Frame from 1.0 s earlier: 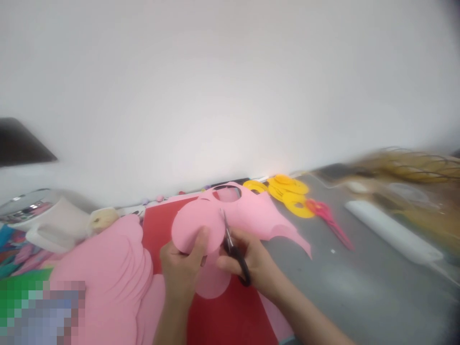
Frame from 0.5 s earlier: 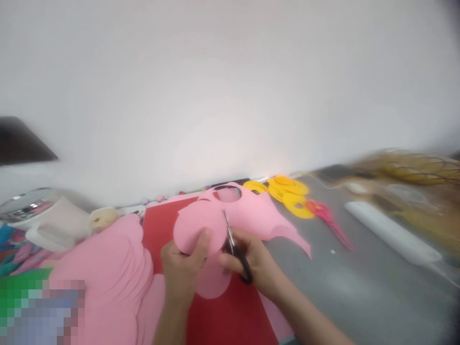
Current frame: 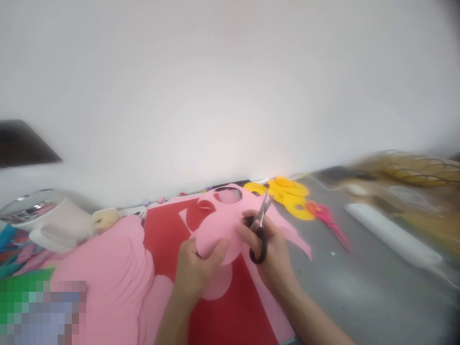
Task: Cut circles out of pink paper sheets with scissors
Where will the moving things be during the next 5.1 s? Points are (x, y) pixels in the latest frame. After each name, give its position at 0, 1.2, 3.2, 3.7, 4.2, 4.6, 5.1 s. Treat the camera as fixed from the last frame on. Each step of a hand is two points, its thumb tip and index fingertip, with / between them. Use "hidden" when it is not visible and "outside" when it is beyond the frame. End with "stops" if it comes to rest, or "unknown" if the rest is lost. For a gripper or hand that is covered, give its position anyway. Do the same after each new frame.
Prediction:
black-handled scissors: (259, 224) (233, 248) hidden hidden (256, 232) (236, 216) (238, 220)
pink paper circle: (220, 238) (201, 229) hidden (184, 220) (182, 223) (193, 226) (194, 226)
left hand: (226, 239)/(215, 263) (209, 231)/(205, 267) unknown
right hand: (237, 226)/(244, 219) (212, 267)/(225, 259) unknown

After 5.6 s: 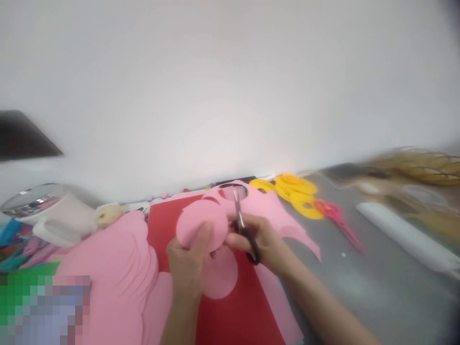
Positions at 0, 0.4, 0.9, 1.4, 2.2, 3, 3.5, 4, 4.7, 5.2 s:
black-handled scissors: (242, 228) (232, 242) stops
left hand: (211, 225)/(209, 241) (204, 221)/(201, 244) (208, 225)/(204, 246) (211, 227)/(205, 255) (207, 227)/(198, 238) (211, 229)/(201, 242) (210, 229)/(200, 243) (210, 229)/(200, 243) (211, 230)/(201, 242) (209, 229)/(198, 238)
right hand: (221, 239)/(225, 234) (220, 272)/(221, 256) (219, 267)/(223, 255) (213, 258)/(219, 256) (213, 260)/(229, 257) (215, 262)/(231, 253) (213, 261)/(235, 255) (216, 264)/(231, 254) stops

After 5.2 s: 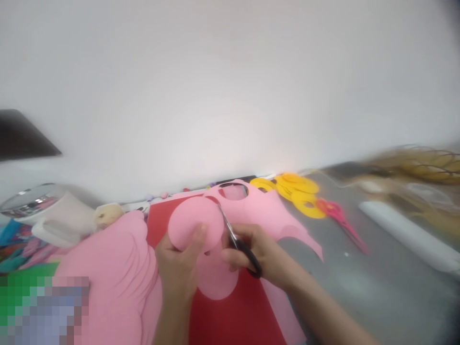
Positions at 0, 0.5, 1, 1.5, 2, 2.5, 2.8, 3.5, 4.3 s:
black-handled scissors: (236, 241) (238, 235) (245, 224) (233, 242) (233, 240) (237, 236) (250, 222) (232, 242) (234, 242)
pink paper circle: (195, 224) (198, 225) (199, 226) (197, 226) (197, 226) (197, 226) (205, 228) (197, 226) hidden
left hand: (209, 228)/(197, 238) (210, 230)/(197, 236) (212, 228)/(203, 242) (208, 234)/(198, 242) (210, 228)/(201, 239) (210, 229)/(201, 241) (215, 227)/(211, 240) (205, 223)/(200, 239) unknown
right hand: (214, 263)/(231, 257) (215, 247)/(231, 249) (221, 232)/(231, 226) (211, 265)/(232, 250) (212, 263)/(234, 250) (213, 248)/(231, 248) (224, 226)/(236, 223) (211, 267)/(234, 251) (210, 264)/(232, 256)

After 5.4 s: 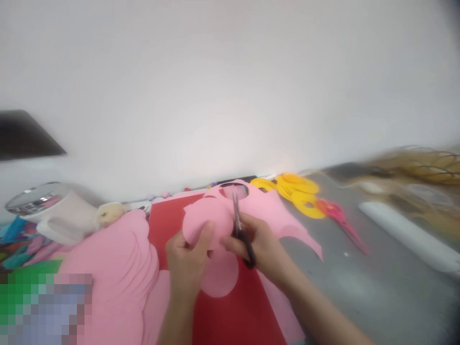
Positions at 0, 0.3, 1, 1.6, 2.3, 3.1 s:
black-handled scissors: (240, 231) (240, 230) (250, 234) (252, 234) (254, 236) (281, 199)
pink paper circle: (208, 224) (208, 225) (214, 233) stops
left hand: (213, 224)/(209, 249) (211, 224)/(204, 250) (220, 235)/(203, 255) (221, 236)/(203, 255) (222, 236)/(205, 255) (219, 230)/(210, 250)
right hand: (217, 243)/(233, 238) (218, 247)/(239, 241) (233, 259)/(250, 247) (236, 259)/(253, 248) (237, 257)/(259, 249) (265, 203)/(267, 196)

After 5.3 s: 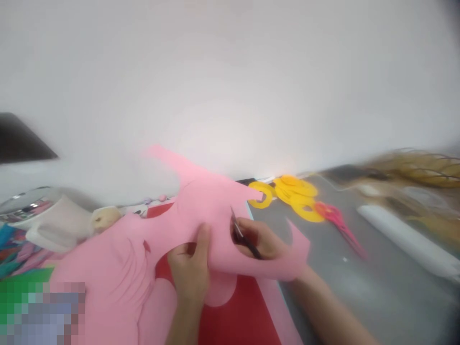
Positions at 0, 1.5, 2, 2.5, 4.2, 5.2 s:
pink paper circle: (202, 205) hidden (204, 213) (203, 214) (207, 216) (208, 216)
pink paper sheet with round holes: (221, 225) hidden (230, 264) stops
right hand: (233, 250)/(241, 246) (226, 246)/(240, 247) (226, 246)/(241, 249) (224, 249)/(238, 251) (236, 250)/(241, 251) (238, 246)/(233, 238)

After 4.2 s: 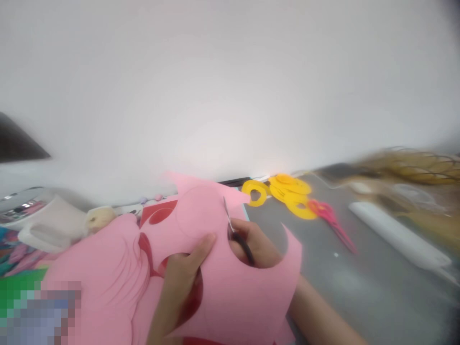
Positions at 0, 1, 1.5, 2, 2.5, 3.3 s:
left hand: (209, 234)/(205, 266) (212, 236)/(209, 264) (209, 238)/(209, 264) (209, 238)/(207, 262) (208, 239)/(193, 273) (202, 231)/(194, 251)
right hand: (229, 248)/(233, 248) (231, 244)/(226, 236) (231, 250)/(229, 239) stops

